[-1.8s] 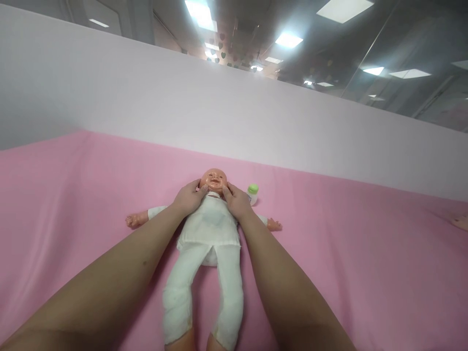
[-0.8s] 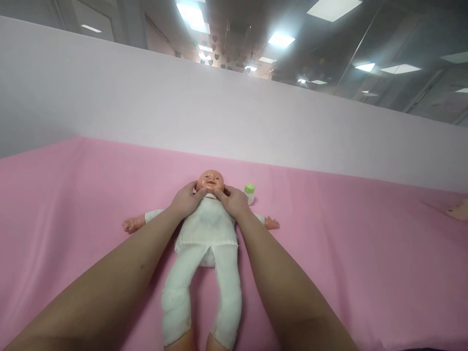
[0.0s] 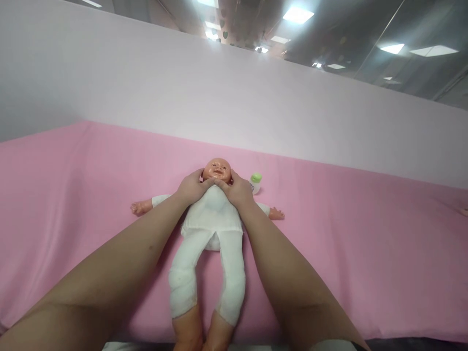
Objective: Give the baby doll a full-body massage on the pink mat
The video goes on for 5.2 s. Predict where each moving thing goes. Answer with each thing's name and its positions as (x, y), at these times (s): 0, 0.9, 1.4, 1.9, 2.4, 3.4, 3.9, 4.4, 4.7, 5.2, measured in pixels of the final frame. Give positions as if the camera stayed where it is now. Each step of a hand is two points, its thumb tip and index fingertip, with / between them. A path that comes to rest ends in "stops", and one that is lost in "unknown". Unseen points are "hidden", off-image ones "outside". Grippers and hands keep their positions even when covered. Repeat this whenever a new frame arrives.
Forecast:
left hand: (215, 179)/(211, 173) (214, 174)/(211, 173) (212, 175)/(210, 171) (213, 174)/(210, 174) (212, 177)/(208, 171) (214, 178)/(209, 171) (206, 171)/(208, 175) (240, 166)/(241, 177) (249, 170)/(251, 179) (238, 167)/(247, 173)
right hand: (215, 180)/(224, 171) (224, 174)/(227, 168) (222, 176)/(226, 178) (224, 174)/(226, 180) (220, 178)/(226, 180) (219, 180)/(228, 181) (230, 176)/(230, 175) (252, 189)/(257, 165) (256, 190)/(253, 172) (256, 189)/(253, 171)

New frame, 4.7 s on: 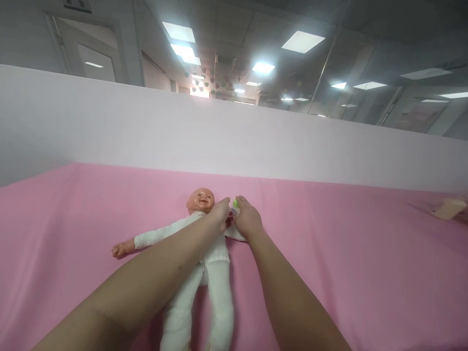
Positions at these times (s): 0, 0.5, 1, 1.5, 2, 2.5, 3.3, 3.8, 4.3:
left hand: (230, 197)/(233, 205) (220, 195)/(229, 200) (184, 202)/(203, 200) (179, 198)/(204, 198) (164, 196)/(190, 195) (181, 199)/(207, 198) (170, 195)/(197, 193) (179, 196)/(204, 196) (167, 194)/(196, 192)
right hand: (240, 216)/(236, 198) (240, 214)/(236, 197) (185, 238)/(178, 214) (171, 257)/(175, 218) (172, 257)/(175, 223) (173, 253)/(181, 215) (157, 284)/(169, 222) (180, 243)/(189, 211) (154, 289)/(159, 227)

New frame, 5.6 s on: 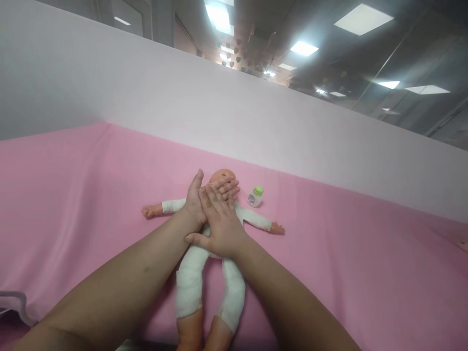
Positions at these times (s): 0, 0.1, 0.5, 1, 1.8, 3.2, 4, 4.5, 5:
left hand: (203, 171)/(233, 178) (204, 170)/(233, 178) (189, 165)/(216, 170) (206, 173)/(234, 181) (209, 189)/(210, 198) (236, 266)/(255, 257) (211, 200)/(214, 200) (214, 204)/(216, 204) (213, 203)/(214, 197)
right hand: (184, 241)/(200, 191) (187, 234)/(205, 189) (192, 229)/(205, 195) (193, 226)/(205, 190) (213, 229)/(206, 223) (240, 223)/(234, 215) (241, 228)/(228, 216) (209, 244)/(205, 217) (240, 213)/(234, 206)

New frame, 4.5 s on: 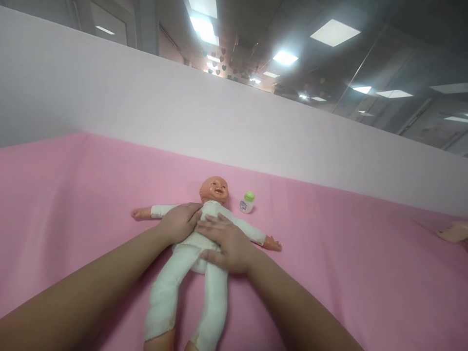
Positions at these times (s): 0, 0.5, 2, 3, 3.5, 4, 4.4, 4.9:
left hand: (203, 213)/(206, 213) (203, 212)/(203, 206) (201, 210)/(205, 210) (210, 226)/(216, 220) (231, 268)/(243, 250) (209, 218)/(210, 206) (202, 212)/(206, 211) (199, 212)/(203, 208)
right hand: (198, 260)/(193, 229) (231, 220)/(225, 214) (187, 289)/(181, 249) (235, 227)/(224, 218) (234, 229)/(223, 215) (235, 227)/(228, 211) (193, 289)/(177, 268) (216, 232)/(215, 214)

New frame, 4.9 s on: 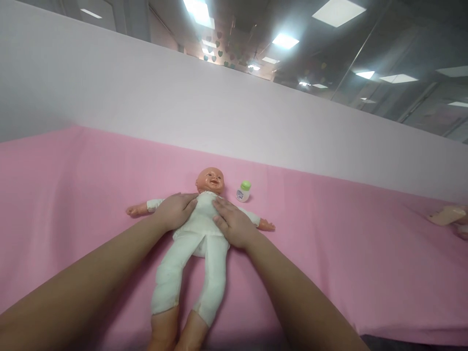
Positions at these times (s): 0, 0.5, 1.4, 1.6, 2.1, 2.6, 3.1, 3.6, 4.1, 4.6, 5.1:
left hand: (197, 202)/(201, 198) (163, 203)/(155, 190) (154, 189)/(151, 184) (155, 192)/(154, 188) (153, 190)/(154, 189) (157, 192)/(157, 188) (154, 188)/(156, 189) (156, 191)/(157, 186) (157, 187)/(157, 189) (155, 191)/(155, 186) (155, 187)/(155, 188)
right hand: (214, 220)/(213, 203) (255, 223)/(253, 207) (265, 208)/(266, 206) (261, 212)/(265, 210) (261, 202)/(263, 210) (259, 209)/(262, 206) (262, 202)/(261, 209) (259, 208)/(259, 204) (261, 203)/(261, 210) (261, 209)/(259, 205) (258, 205)/(263, 211)

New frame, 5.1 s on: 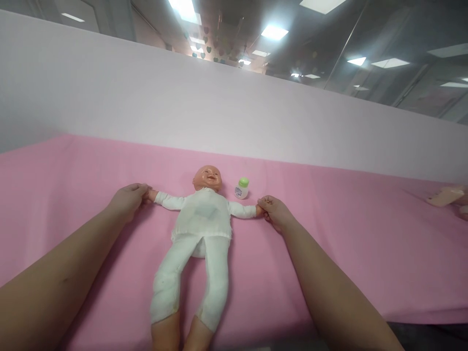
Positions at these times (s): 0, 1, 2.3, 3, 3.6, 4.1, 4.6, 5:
left hand: (151, 191)/(151, 191) (154, 190)/(152, 193) (149, 190)/(153, 189) (154, 193)/(151, 191) (151, 195)/(154, 193) (162, 194)/(158, 193) (174, 193)/(169, 188) (190, 224)/(207, 212)
right hand: (257, 201)/(263, 206) (258, 203)/(263, 207) (259, 200)/(259, 208) (257, 209)/(259, 207) (260, 200)/(260, 202) (259, 199)/(257, 195) (249, 203)/(254, 197) (230, 229)/(213, 220)

